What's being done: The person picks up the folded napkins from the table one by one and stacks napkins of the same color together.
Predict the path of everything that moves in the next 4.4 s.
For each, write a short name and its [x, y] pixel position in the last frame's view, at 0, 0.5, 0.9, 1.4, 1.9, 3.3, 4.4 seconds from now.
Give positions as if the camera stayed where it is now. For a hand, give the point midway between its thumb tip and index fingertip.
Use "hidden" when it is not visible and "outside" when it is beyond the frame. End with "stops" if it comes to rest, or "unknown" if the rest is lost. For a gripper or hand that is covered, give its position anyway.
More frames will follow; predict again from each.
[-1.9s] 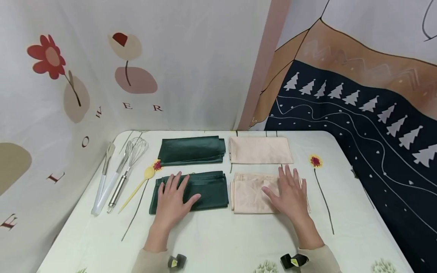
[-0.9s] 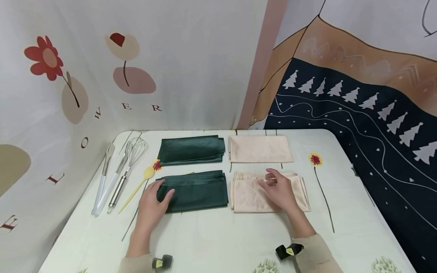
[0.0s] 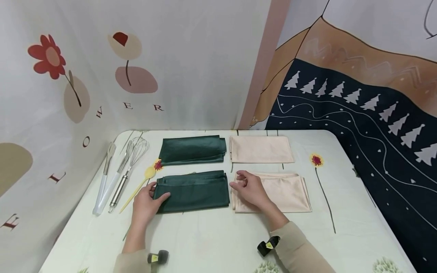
folded dark green napkin: [191, 192] [192, 191] [192, 191] [192, 192] [192, 192] [192, 193] [192, 172]
left hand: [155, 189] [157, 191] [159, 189] [163, 187] [161, 184] [159, 195] [158, 170]
right hand: [227, 179] [217, 181] [214, 179] [209, 180] [209, 181] [217, 194] [220, 173]

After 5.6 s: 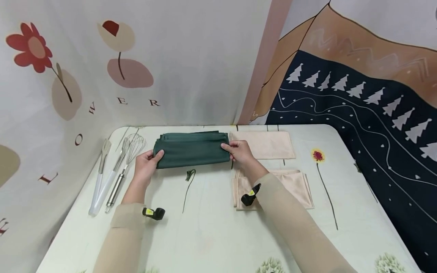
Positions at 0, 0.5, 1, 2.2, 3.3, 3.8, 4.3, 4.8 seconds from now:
left hand: [156, 150] [154, 144] [156, 142] [158, 139] [187, 153] [194, 163] [197, 169] [206, 176]
right hand: [219, 147] [214, 140] [215, 138] [219, 137] [249, 150] [258, 160] [270, 168] [283, 172]

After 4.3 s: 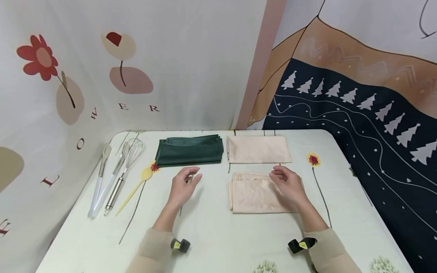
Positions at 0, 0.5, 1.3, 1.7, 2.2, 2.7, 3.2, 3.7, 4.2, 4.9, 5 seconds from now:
left hand: [194, 172] [203, 179] [224, 182] [227, 183] [229, 177] [230, 168] [224, 177] [233, 188] [236, 182] stops
right hand: [266, 171] [278, 175] [290, 176] [289, 186] [295, 183] [297, 177] [296, 184] [291, 191] [289, 188] [290, 192] [290, 192]

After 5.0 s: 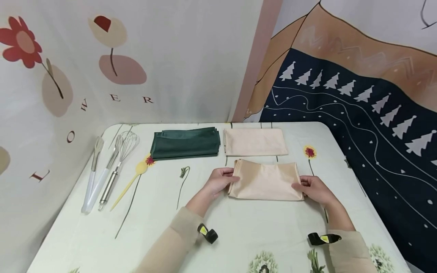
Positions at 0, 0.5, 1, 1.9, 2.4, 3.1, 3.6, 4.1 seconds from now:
folded peach napkin: [266, 180] [265, 181] [263, 174] [258, 152] [255, 146] [257, 139] stops
left hand: [234, 175] [229, 180] [225, 173] [221, 153] [220, 146] [224, 137] [225, 136] [221, 136]
right hand: [287, 185] [288, 187] [288, 178] [282, 152] [279, 145] [278, 137] [278, 137] [283, 137]

